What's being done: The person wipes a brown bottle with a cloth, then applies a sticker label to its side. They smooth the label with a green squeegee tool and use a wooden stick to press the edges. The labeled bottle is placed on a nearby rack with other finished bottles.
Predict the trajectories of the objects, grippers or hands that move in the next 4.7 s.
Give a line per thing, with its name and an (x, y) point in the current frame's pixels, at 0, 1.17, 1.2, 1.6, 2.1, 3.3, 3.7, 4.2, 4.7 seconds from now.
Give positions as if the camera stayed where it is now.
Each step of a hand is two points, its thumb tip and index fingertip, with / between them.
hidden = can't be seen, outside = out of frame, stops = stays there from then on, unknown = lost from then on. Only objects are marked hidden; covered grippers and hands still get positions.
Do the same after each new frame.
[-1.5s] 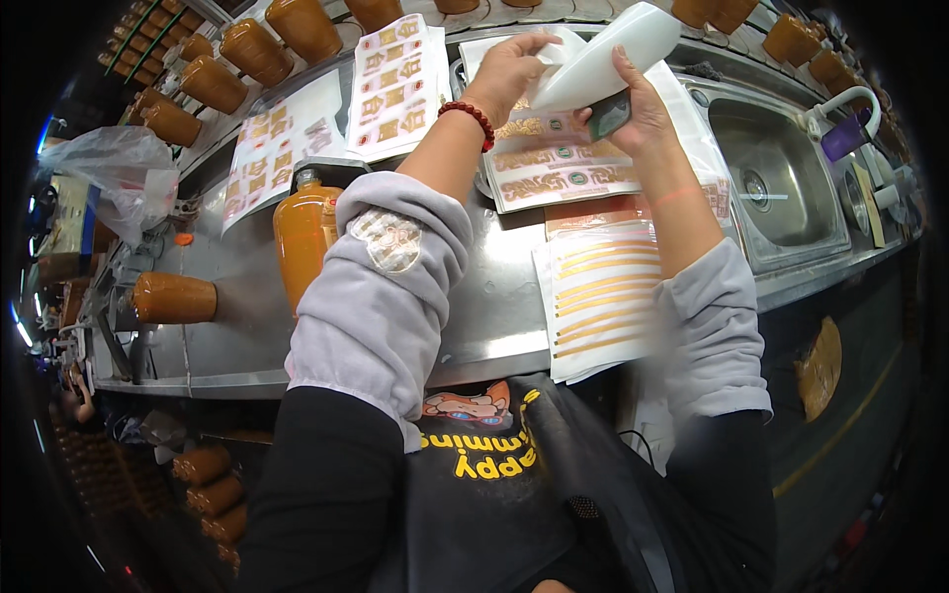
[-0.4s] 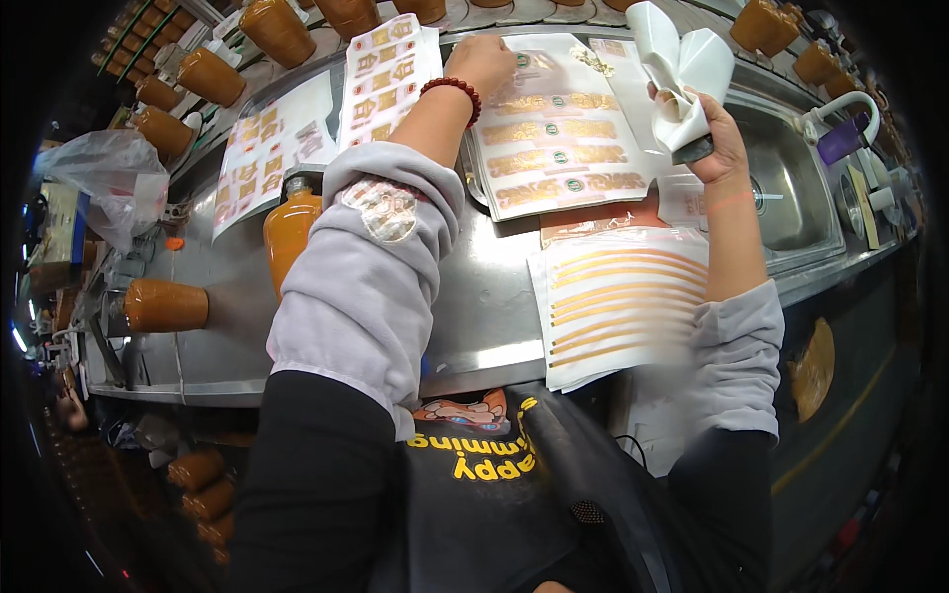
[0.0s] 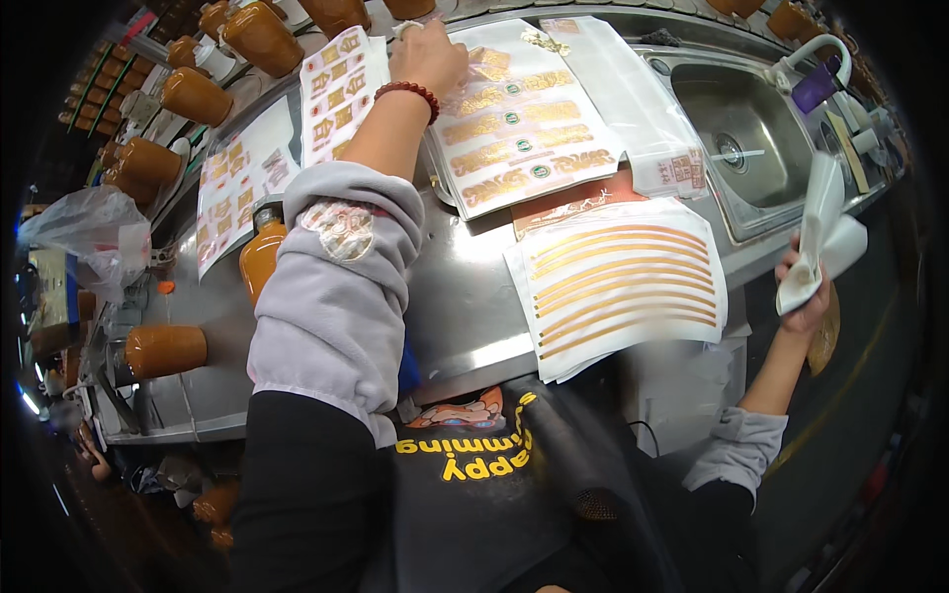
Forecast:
white backing paper: (819, 237) hidden hidden hidden hidden (691, 387) stops
green squeegee: hidden hidden hidden hidden hidden (757, 332) (719, 382) (744, 379) hidden
crumpled clear decal film scraps: (544, 42) (560, 43) (559, 43) (550, 34) (560, 44) (773, 286) (711, 341) stops
left hand: (456, 47)/(435, 26) (179, 286)/(180, 259) (186, 291)/(187, 265) (219, 302)/(222, 282) (236, 311)/(239, 292) unknown
right hand: (822, 267)/(801, 229) (539, 33)/(547, 23) (542, 32)/(550, 22) (562, 17)/(570, 14) (550, 37)/(551, 23) (778, 310)/(773, 301) (728, 354)/(725, 354) (750, 345)/(745, 339) (735, 356)/(737, 358)

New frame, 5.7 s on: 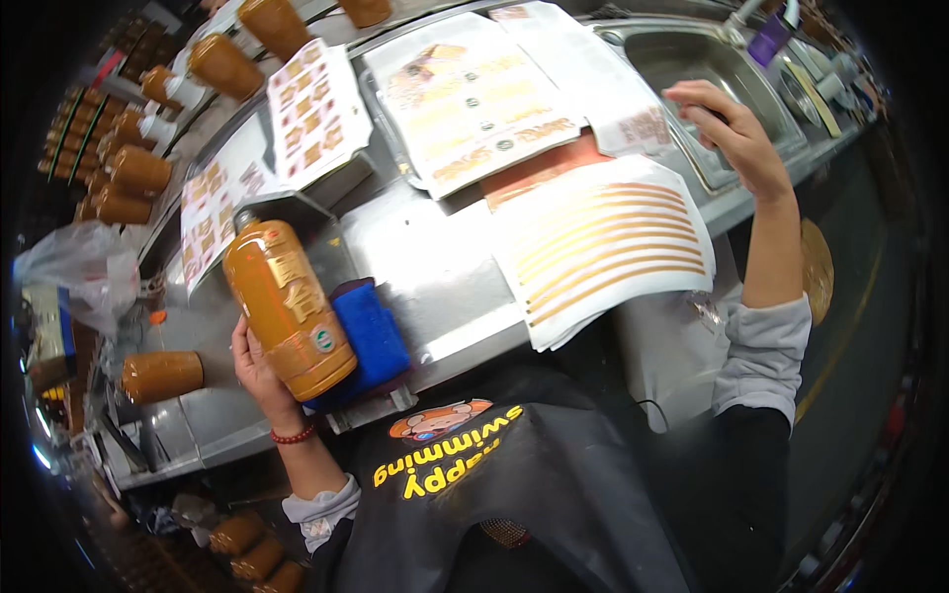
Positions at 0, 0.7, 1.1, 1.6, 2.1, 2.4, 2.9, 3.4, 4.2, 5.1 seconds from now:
brown bottle with gold labels: (288, 307) (310, 299) (295, 303) stops
thin gold decal strip: (596, 202) (596, 202) (596, 202) (596, 202) (596, 202) (596, 202) (596, 202) (549, 197) (536, 194) (568, 175)
left hand: (250, 331)/(255, 312) (276, 356)/(269, 328) (340, 406)/(286, 365) (330, 387)/(268, 345) (445, 396)/(459, 378) (439, 388)/(449, 368) (370, 419)/(353, 403) (334, 370)/(268, 345) (500, 248)/(519, 206) (494, 252)/(517, 212)
right hand: (692, 117)/(670, 103) (476, 46)/(467, 31) (494, 40)/(486, 23) (593, 128)/(566, 117) (548, 197)/(529, 178) (543, 211)/(545, 192) (541, 205)/(542, 194) (545, 172)/(547, 174) (539, 178)/(541, 177) (608, 139)/(591, 125)

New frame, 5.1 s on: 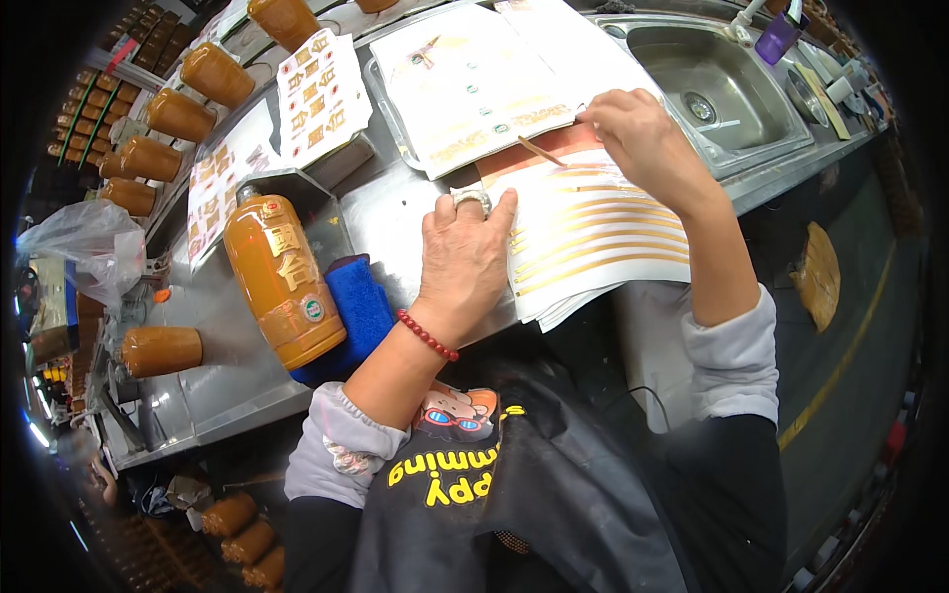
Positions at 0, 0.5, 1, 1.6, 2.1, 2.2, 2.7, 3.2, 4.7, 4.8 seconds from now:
thin gold decal strip: (564, 160) (532, 170) (512, 170) (519, 170) (525, 163) (510, 161) (491, 159) (497, 167) (504, 169) (504, 169)
left hand: (488, 235)/(512, 196) (495, 243)/(525, 210) (479, 244)/(503, 208) (486, 244)/(514, 208) (498, 239)/(527, 203) (498, 242)/(525, 203) (488, 247)/(515, 210) (479, 203)/(481, 190) (496, 191)/(485, 192) (496, 189)/(485, 191)
right hand: (604, 125)/(587, 111) (582, 191)/(567, 179) (576, 205)/(559, 191) (571, 201)/(555, 187) (581, 179)/(566, 169) (556, 189)/(541, 182) (554, 189)/(533, 176) (536, 178)/(528, 167) (534, 177)/(521, 164) (532, 179)/(518, 163)

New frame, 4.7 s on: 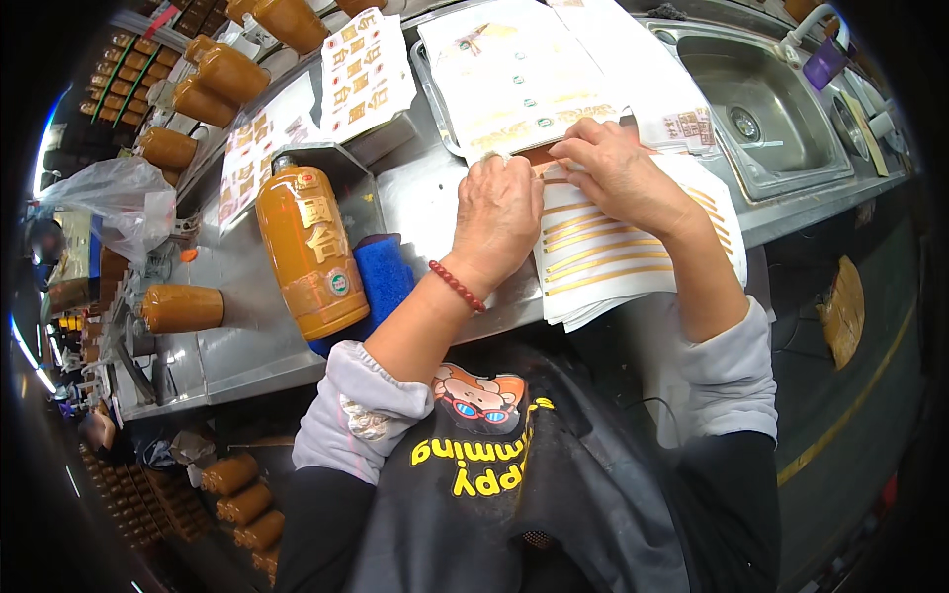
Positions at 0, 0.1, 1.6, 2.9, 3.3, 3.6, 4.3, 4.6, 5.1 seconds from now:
green squeegee: hidden hidden hidden hidden hidden hidden hidden (739, 394) (578, 278)
thin gold decal strip: (546, 163) (546, 163) (767, 108) (462, 308) (458, 281) (463, 254) (489, 251) (512, 258) (523, 246)
left hand: (535, 184)/(524, 184) (536, 182)/(524, 183) (715, 102)/(688, 53) (424, 261)/(435, 260) (274, 232)/(331, 227) (373, 182)/(424, 178) (419, 202)/(469, 181) (456, 229)/(502, 208) (505, 281)/(514, 243)
right hand: (574, 175)/(563, 160) (573, 176)/(560, 159) (795, 44)/(798, 54) (589, 270)/(593, 264) (760, 345)/(758, 344) (728, 377)/(727, 377) (737, 362)/(733, 371) (748, 359)/(735, 364) (517, 283)/(516, 250)

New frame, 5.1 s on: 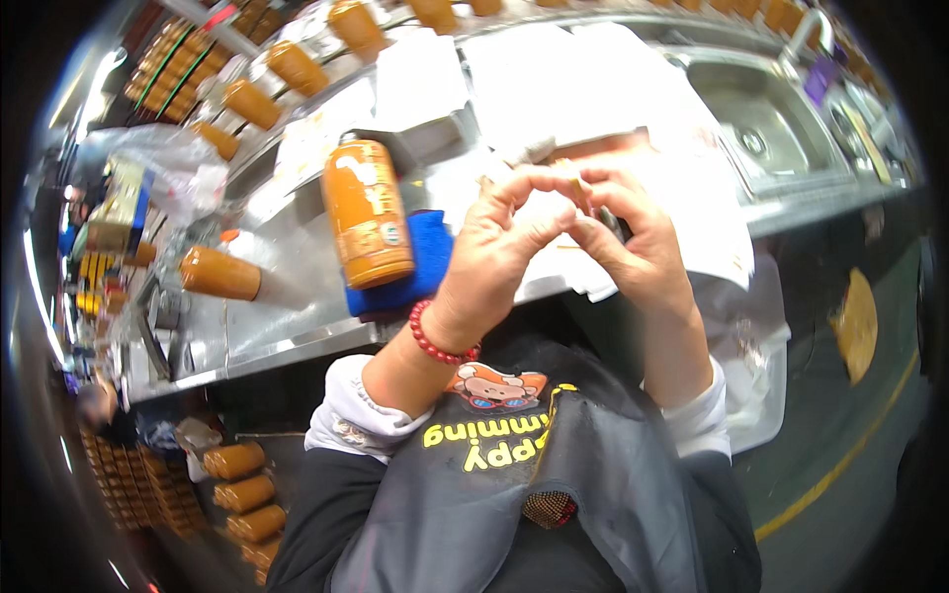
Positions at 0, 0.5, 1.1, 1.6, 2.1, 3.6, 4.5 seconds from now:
brown bottle with gold labels: (366, 211) (366, 211) (366, 211) (366, 211) (366, 211) (395, 205) (401, 205)
thin gold decal strip: (572, 193) (404, 297) (391, 275) (399, 279) (400, 277) (405, 274) (413, 272)
left hand: (560, 212)/(566, 187) (371, 308)/(376, 298) (360, 281)/(362, 281) (379, 282)/(374, 282) (371, 275)/(366, 283) (382, 274)/(352, 239) (388, 271)/(355, 236)
right hand: (565, 228)/(565, 203) (433, 287)/(444, 289) (422, 267)/(433, 263) (420, 275)/(432, 269) (424, 270)/(440, 265) (425, 269)/(442, 263) (432, 268)/(448, 264)

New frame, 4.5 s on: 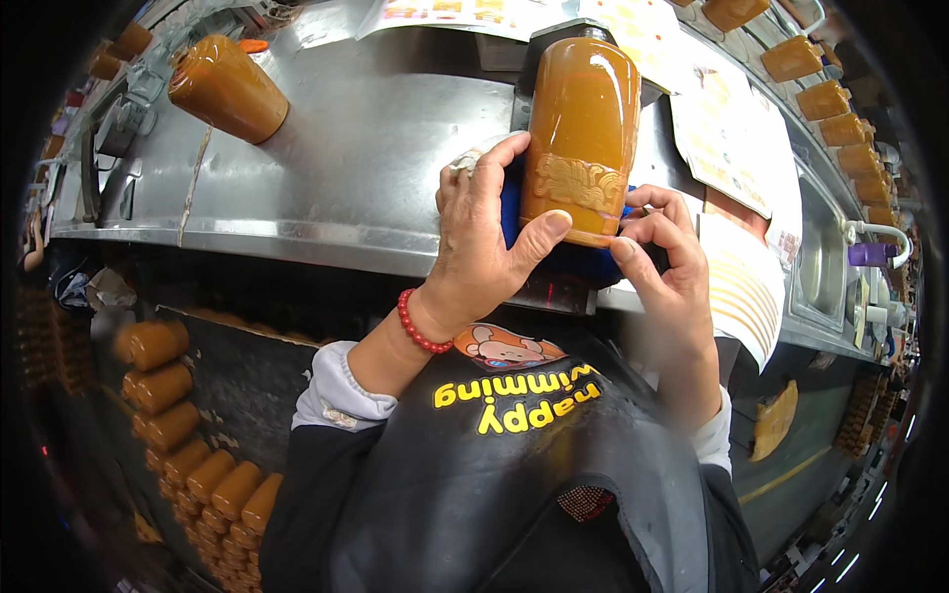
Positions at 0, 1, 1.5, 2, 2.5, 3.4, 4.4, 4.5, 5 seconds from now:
thin gold decal strip: (590, 239) (580, 238) (596, 240) (612, 244) (592, 240) (609, 245) (591, 239) (598, 240) (577, 239)
left hand: (572, 224)/(522, 142) (527, 264)/(545, 234) (535, 264)/(568, 264) (562, 261)/(603, 268) (533, 245)/(554, 233) (537, 252)/(569, 268) (525, 254)/(546, 269) (533, 256)/(562, 265) (536, 255)/(544, 205)
right hand: (611, 246)/(623, 249) (606, 245)/(621, 248) (618, 253)/(629, 255) (624, 253)/(632, 256) stops

